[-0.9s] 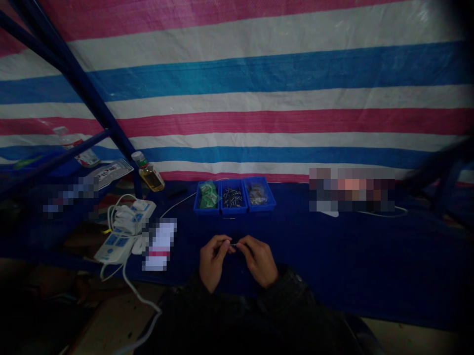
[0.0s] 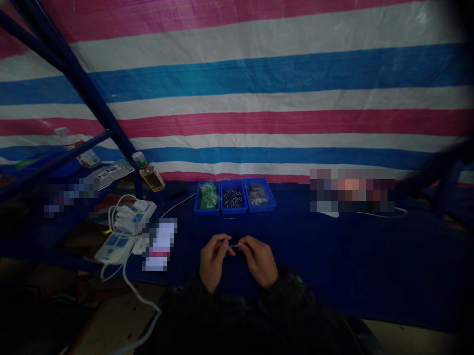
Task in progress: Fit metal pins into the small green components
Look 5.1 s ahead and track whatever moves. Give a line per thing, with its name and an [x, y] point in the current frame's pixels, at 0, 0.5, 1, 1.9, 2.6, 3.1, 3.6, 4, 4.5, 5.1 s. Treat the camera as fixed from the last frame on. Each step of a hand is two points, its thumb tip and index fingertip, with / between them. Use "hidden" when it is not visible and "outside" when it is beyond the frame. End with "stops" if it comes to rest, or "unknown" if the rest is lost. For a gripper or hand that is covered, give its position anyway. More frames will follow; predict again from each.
thin metal pin: [233, 246] [234, 245] [234, 244] [227, 241] [225, 239] [229, 242] stops
thin metal pin: [230, 219] [230, 219] [230, 219] [230, 219] [231, 239] [232, 244] stops
left hand: [228, 241]/[231, 239] [228, 241]/[231, 238] [229, 242]/[229, 239] [228, 242]/[228, 239] [225, 240]/[221, 235] [228, 242]/[226, 238] [230, 244]/[229, 240] stops
right hand: [241, 244]/[238, 250] [242, 244]/[239, 250] [244, 243]/[239, 247] [231, 222]/[231, 219] [234, 240]/[229, 242] [239, 244]/[231, 244] [234, 246]/[231, 251] stops

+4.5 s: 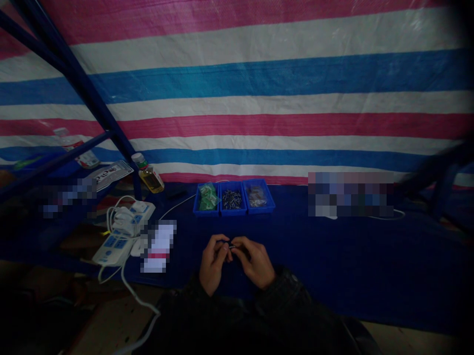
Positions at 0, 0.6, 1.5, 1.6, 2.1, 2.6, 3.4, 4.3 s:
blue plastic tray: [207, 199] [207, 199] [207, 199] [207, 199] [207, 199] [207, 199] [207, 199] [203, 217]
pile of green components: [208, 198] [208, 198] [208, 198] [208, 198] [208, 198] [208, 198] [208, 198] [203, 216]
left hand: [229, 244]/[229, 242] [229, 245]/[230, 243] [230, 245]/[229, 243] [230, 245]/[230, 243] [229, 245]/[229, 242] [228, 244]/[228, 242] [213, 231]/[214, 229] [194, 228]/[193, 230]
right hand: [235, 248]/[231, 249] [235, 249]/[232, 252] [236, 247]/[232, 250] [236, 246]/[234, 252] [237, 246]/[235, 250] [238, 246]/[235, 249] [240, 204]/[237, 200] [211, 244]/[213, 213]

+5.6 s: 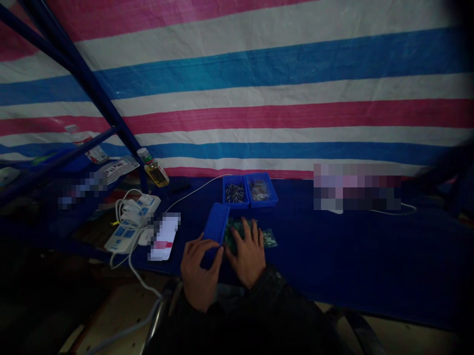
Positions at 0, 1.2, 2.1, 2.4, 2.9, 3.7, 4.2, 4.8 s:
blue plastic tray: [216, 225] [201, 198] [204, 192] stops
pile of green components: [248, 237] [245, 245] [249, 260] [252, 256] [254, 256] [254, 251] stops
left hand: [218, 249]/[218, 247] [193, 204]/[192, 201] [249, 297]/[247, 237] [253, 294]/[250, 235] [262, 292]/[257, 234] [261, 275]/[261, 227] [266, 273]/[260, 228] [258, 275]/[255, 224]
right hand: [227, 244]/[231, 228] [231, 249]/[234, 228] [261, 244]/[258, 226] [260, 252]/[265, 224] [255, 298]/[258, 235] [249, 282]/[249, 236] [248, 277]/[251, 238] [254, 276]/[254, 233]

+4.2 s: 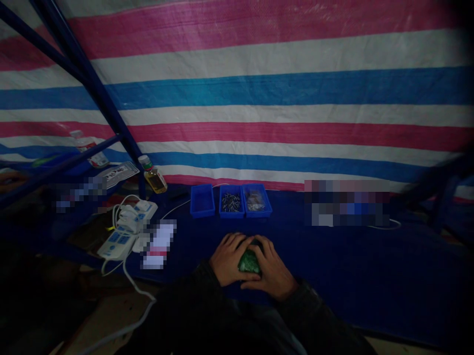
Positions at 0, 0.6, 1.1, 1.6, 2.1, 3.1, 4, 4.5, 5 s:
blue plastic tray: [231, 201] [231, 201] [231, 201] [231, 201] [231, 202] [231, 211] [232, 215] [230, 206] [230, 199]
pile of metal pins: [231, 203] [231, 203] [231, 203] [231, 203] [231, 204] [230, 222] [233, 229] stops
left hand: [260, 285]/[255, 238] [252, 286]/[250, 234] [217, 207]/[219, 201] [215, 207]/[218, 200] [227, 226]/[230, 214] [241, 277]/[233, 240] [240, 274]/[225, 229] [231, 250]/[219, 223] [229, 248]/[218, 221]
right hand: [242, 288]/[246, 248] [248, 287]/[250, 243] [256, 275]/[255, 239] [245, 197]/[243, 193] [237, 189]/[236, 186] [245, 207]/[240, 208] [247, 215]/[244, 220] [242, 199]/[234, 200] [236, 184]/[233, 183]

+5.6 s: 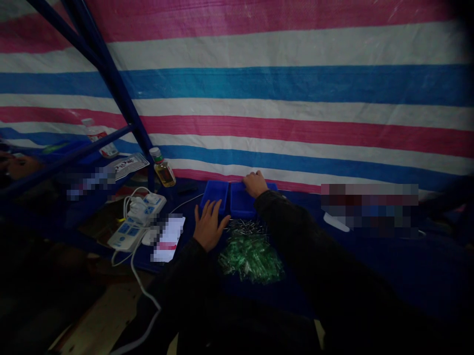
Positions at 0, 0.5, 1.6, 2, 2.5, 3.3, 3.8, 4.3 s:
blue plastic tray: [269, 195] [269, 195] [282, 200] [299, 207] [294, 213] [280, 194] [274, 198] [269, 196]
pile of clear components: hidden hidden [279, 202] [291, 210] [274, 236] stops
left hand: [230, 217]/[224, 202] [235, 221]/[230, 203] [236, 239]/[240, 223] [235, 238]/[238, 222] [234, 238]/[237, 223] [234, 237]/[237, 222] [234, 235]/[236, 220] [233, 221]/[231, 205]
right hand: [248, 185]/[246, 184] [247, 184]/[245, 184] [291, 193]/[287, 186] [301, 191]/[302, 187] [292, 213]/[290, 204] [285, 178]/[282, 177] [272, 182]/[270, 186] [266, 178]/[266, 180]

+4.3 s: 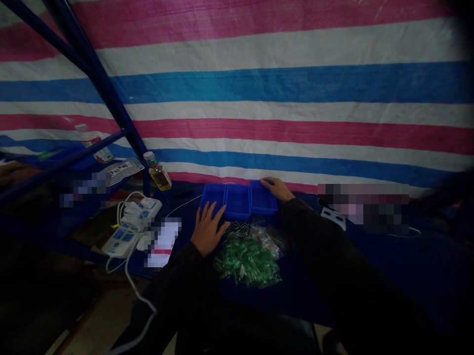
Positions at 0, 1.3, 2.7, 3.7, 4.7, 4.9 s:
left hand: [228, 224]/[226, 208] [231, 224]/[230, 208] [227, 280]/[227, 245] [235, 238]/[230, 223] [238, 247]/[248, 245] [243, 249]/[243, 248]
right hand: [261, 179]/[261, 181] [268, 209]/[263, 202] [281, 234]/[280, 232] [265, 248]/[259, 243] [264, 251]/[252, 245] [259, 249]/[255, 250]

